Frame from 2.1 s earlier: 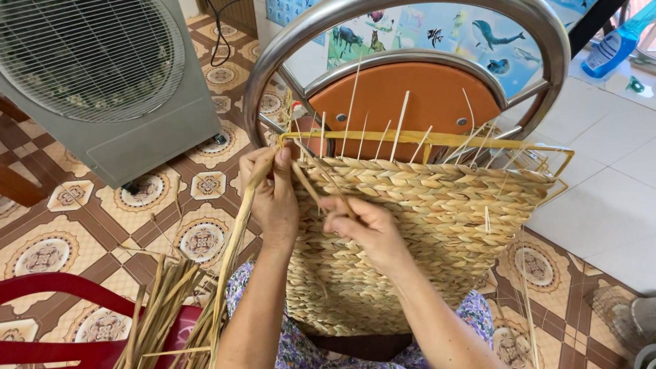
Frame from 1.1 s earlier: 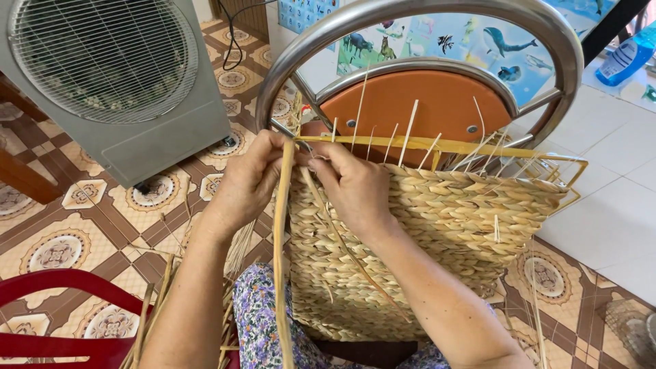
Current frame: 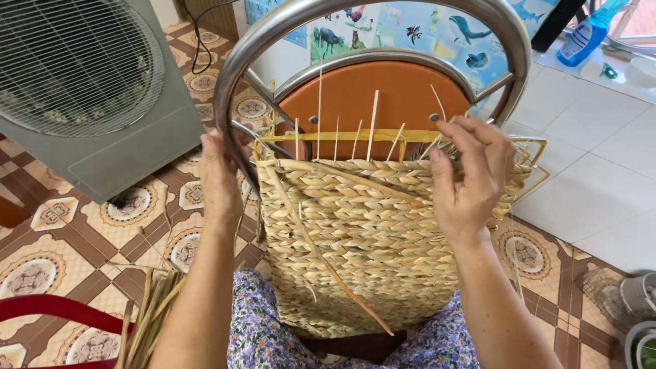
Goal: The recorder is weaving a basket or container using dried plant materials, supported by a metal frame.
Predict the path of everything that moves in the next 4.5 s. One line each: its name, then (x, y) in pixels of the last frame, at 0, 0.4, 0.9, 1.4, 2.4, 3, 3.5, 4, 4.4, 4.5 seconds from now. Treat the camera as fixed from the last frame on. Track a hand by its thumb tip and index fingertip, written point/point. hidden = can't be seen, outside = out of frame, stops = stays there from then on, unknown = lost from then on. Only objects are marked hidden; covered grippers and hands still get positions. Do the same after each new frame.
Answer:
woven basket on yellow wire frame: (369, 241) (373, 248) (363, 247) (366, 243) (359, 246) (361, 246) (362, 236) (355, 227) (368, 221) (364, 232)
left hand: (210, 135)/(238, 125) (212, 132)/(240, 143) (220, 106)/(246, 121) (244, 162)/(266, 155) (259, 159)/(276, 159) (259, 160)/(276, 161) (224, 204)/(225, 192) (142, 319)/(141, 319) (149, 322)/(127, 339) (137, 323)/(130, 323)
right hand: (431, 147)/(443, 132) (415, 157)/(430, 132) (407, 149)/(407, 134) (432, 147)/(431, 131) (421, 162)/(422, 140) (419, 164)/(422, 140) (423, 162)/(425, 136) (437, 167)/(430, 142) (435, 159)/(434, 139) (430, 164)/(431, 140)

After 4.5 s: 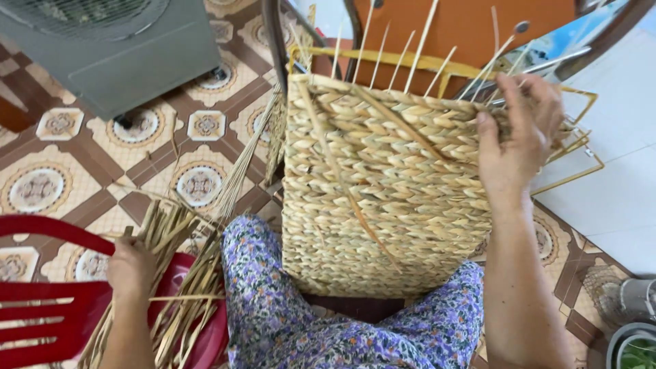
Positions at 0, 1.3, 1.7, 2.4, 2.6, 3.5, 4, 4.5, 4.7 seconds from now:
woven basket on yellow wire frame: (390, 184) (403, 201) (398, 198) (395, 198) (395, 198) (399, 202) (400, 202) (400, 205) (398, 199)
dried plant strand: (395, 118) (395, 118) hidden hidden hidden (426, 152) (367, 101) (366, 109) (366, 112)
dried plant strand with orange tip: (340, 179) (350, 172) (317, 185) (304, 187) (303, 189) (309, 204) (431, 93) (433, 104) (434, 108)
long pale dried plant strand: (111, 313) hidden (536, 167) (500, 184) (523, 165) (499, 169) (501, 163) (411, 225) (410, 216)
left hand: (140, 240)/(132, 238) (320, 85)/(315, 75) (311, 90)/(311, 82) (309, 94)/(309, 86) (310, 93)/(311, 85) (317, 77)/(313, 70) (331, 76)/(334, 70) (335, 76)/(332, 74) (337, 74)/(335, 77)
right hand: (483, 117)/(496, 87) (646, 223)/(648, 212) (339, 83)/(343, 77) (331, 111)/(338, 86) (353, 91)/(358, 85) (333, 103)/(335, 91) (367, 72)/(357, 56) (345, 94)/(347, 85) (371, 99)/(390, 91)

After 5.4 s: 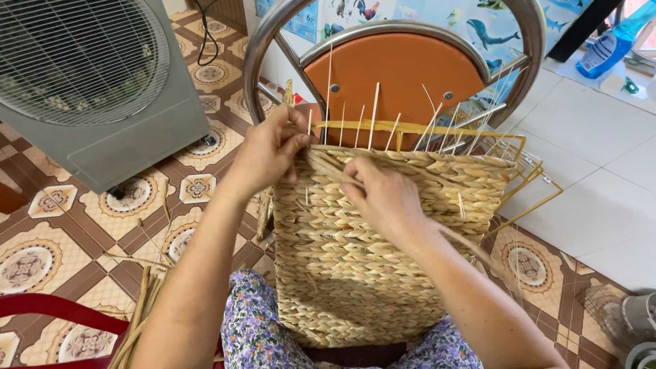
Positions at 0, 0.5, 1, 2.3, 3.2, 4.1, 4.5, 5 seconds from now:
dried plant strand: (338, 172) (329, 146) (358, 194) (329, 182) (332, 171) hidden hidden hidden
dried plant strand with orange tip: (395, 167) (408, 113) (307, 214) (339, 194) (377, 234) (428, 179) (359, 156) (361, 168)
long pale dried plant strand: (441, 228) (449, 63) (467, 68) (480, 185) (460, 202) (423, 271) (394, 237) (403, 248)
left hand: (307, 137)/(302, 128) (313, 141)/(306, 138) (313, 141)/(307, 138) (324, 136)/(320, 122) (334, 142)/(335, 145) (334, 139)/(334, 132) (339, 145)/(343, 139) (334, 151)/(332, 145)
right hand: (340, 187)/(351, 182) (337, 147)/(334, 142) (333, 154)/(334, 146) (333, 197)/(346, 180) (345, 199)/(350, 167) (335, 160)/(339, 159) (369, 164)/(386, 158) (376, 176)/(387, 175)

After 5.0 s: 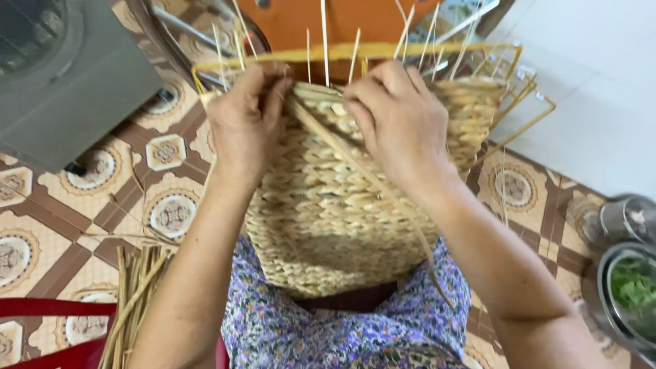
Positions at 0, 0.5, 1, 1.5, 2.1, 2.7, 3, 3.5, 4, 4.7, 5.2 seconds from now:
dried plant strand with orange tip: (323, 94) (319, 99) (316, 104) (350, 175) (333, 117) (372, 105) (387, 47) (352, 76) (373, 77) (359, 146) (354, 145)
long pale dried plant strand: (379, 184) (502, 108) outside (479, 118) (489, 112) (451, 136) (440, 219) (416, 169) (365, 109) (502, 32) (494, 122)
left hand: (285, 75)/(280, 68) (307, 88)/(303, 73) (298, 69)/(292, 67) (316, 74)/(318, 68) (307, 59)/(301, 52) (315, 75)/(304, 69) (326, 71)/(324, 66) (321, 64)/(321, 52) (333, 58)/(328, 48) (341, 59)/(340, 55) (351, 59)/(356, 63)
right hand: (342, 102)/(356, 100) (347, 87)/(352, 79) (322, 68)/(315, 64) (370, 97)/(396, 88) (339, 128)/(344, 114) (331, 70)/(333, 53) (336, 98)/(336, 82) (366, 83)/(387, 82) (373, 124)/(381, 114) (353, 79)/(355, 71) (384, 91)/(391, 76)

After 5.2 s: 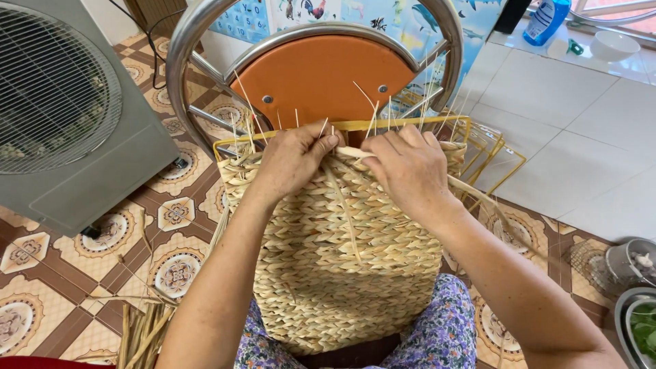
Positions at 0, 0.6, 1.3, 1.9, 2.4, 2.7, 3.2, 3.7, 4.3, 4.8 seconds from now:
woven basket on yellow wire frame: (338, 244) (344, 244) (348, 242) (346, 241) (345, 243) (343, 242) (344, 244) (343, 247) (319, 223) (325, 218)
dried plant strand with orange tip: (343, 205) (350, 179) (372, 117) (356, 137) (335, 130) (349, 137) (357, 141) (364, 152) (381, 166) (383, 150)
long pale dried plant strand: (456, 182) (459, 166) hidden hidden (362, 187) (362, 190) (362, 195) (367, 211) (377, 219) (377, 219)
left hand: (336, 138)/(341, 140) (333, 139)/(325, 129) (349, 164)/(340, 156) (342, 151)/(339, 141) (339, 147)/(340, 143) (342, 150)/(336, 142) (342, 145)/(338, 144) (333, 148)/(325, 146) (152, 258)/(151, 247) (146, 351)/(148, 350)
right hand: (365, 161)/(369, 150) (347, 190)/(356, 170) (353, 153)/(348, 139) (365, 140)/(367, 130) (355, 139)/(367, 123) (356, 139)/(368, 130) (356, 150)/(362, 140) (386, 147)/(389, 144) (387, 162)/(397, 161) (404, 165)/(401, 163)

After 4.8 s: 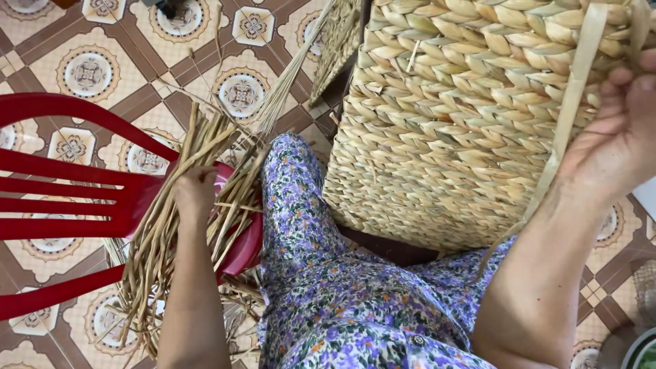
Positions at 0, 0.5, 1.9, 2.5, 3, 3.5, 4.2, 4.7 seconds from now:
woven basket on yellow wire frame: (472, 118) (471, 115) (538, 170) (503, 161) stops
dried plant strand with orange tip: (638, 46) (633, 75) outside hidden hidden hidden hidden hidden
long pale dried plant strand: (559, 149) (559, 149) (559, 149) (538, 184) (535, 103) (533, 62) (532, 71) (531, 78)
long golden dried plant strand: hidden (163, 220) outside outside outside (634, 187) (639, 183) outside
left hand: (208, 173)/(209, 172) (204, 167)/(190, 166) outside outside outside/(585, 1) outside outside/(594, 0) (595, 6)/outside
right hand: (639, 86)/(640, 81) (628, 74)/(652, 79) outside outside (644, 5)/outside (623, 6)/(629, 10) (632, 2)/(621, 3) (616, 75)/(621, 66)

